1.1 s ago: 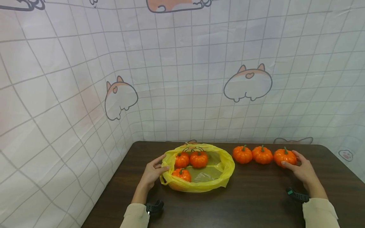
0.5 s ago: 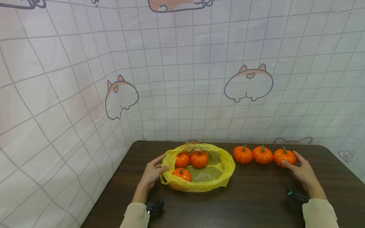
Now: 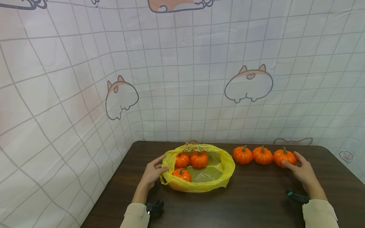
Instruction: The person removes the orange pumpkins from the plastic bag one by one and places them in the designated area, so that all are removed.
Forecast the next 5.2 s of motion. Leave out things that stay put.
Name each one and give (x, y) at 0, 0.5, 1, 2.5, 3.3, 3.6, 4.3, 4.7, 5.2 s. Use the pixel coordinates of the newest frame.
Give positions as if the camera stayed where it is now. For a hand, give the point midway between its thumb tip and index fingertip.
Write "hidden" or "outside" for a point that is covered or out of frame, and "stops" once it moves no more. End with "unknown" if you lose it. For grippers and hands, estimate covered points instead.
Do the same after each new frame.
small orange pumpkin: (182, 176) (182, 176) (182, 176) (182, 176) (182, 176) (182, 175) (183, 176) (185, 174) (188, 170)
right hand: (285, 153) (287, 142) (260, 133) (191, 163) (183, 167) (183, 169) (183, 172) (186, 170) (189, 164)

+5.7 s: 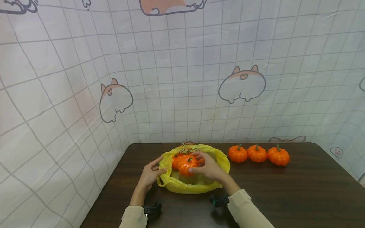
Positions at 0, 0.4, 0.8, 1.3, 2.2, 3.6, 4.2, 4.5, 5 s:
small orange pumpkin: (188, 165) (193, 161) (194, 160) (197, 158) (220, 159) (247, 162) (250, 166) stops
right hand: (189, 160) (193, 156) (194, 155) (198, 152) (222, 154) (247, 155) (249, 160) (250, 161) (251, 162)

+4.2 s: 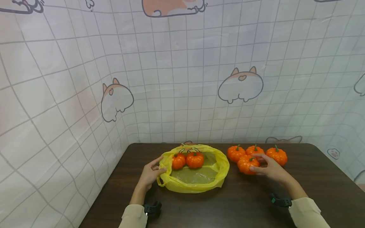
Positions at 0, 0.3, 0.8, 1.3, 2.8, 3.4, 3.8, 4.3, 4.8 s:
right hand: (248, 160) (249, 161) (250, 162) (250, 161) (250, 154) (219, 159) (205, 165) (199, 160) (196, 158)

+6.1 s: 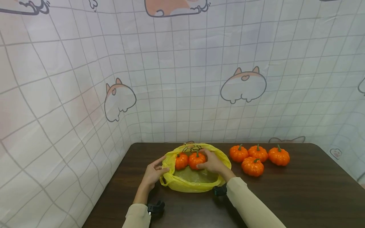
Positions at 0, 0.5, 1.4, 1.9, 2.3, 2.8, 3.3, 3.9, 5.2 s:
small orange pumpkin: (197, 161) (198, 163) (201, 164) (206, 164) (211, 166) (220, 169) (229, 161) (242, 156) (270, 151)
right hand: (196, 156) (196, 159) (201, 160) (206, 161) (211, 162) (221, 165) (230, 158) (243, 152) (269, 147)

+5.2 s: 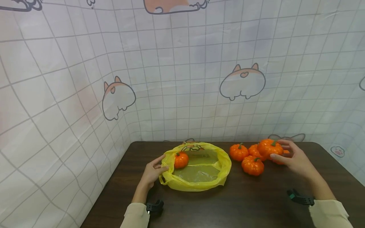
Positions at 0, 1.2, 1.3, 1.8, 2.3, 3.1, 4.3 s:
small orange pumpkin: (270, 149) (276, 160) (276, 161) (276, 166) stops
right hand: (270, 145) (275, 156) (275, 157) (274, 161) (274, 161) (275, 162) (261, 148)

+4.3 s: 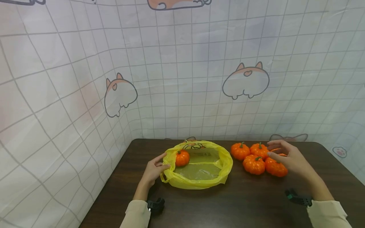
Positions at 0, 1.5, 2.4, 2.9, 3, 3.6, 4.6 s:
small orange pumpkin: (182, 158) (182, 158) (182, 158) (183, 158) (183, 158) (185, 161) (196, 162)
right hand: (263, 147) (187, 156) (181, 154) (181, 155) (181, 155) (184, 158) (197, 159)

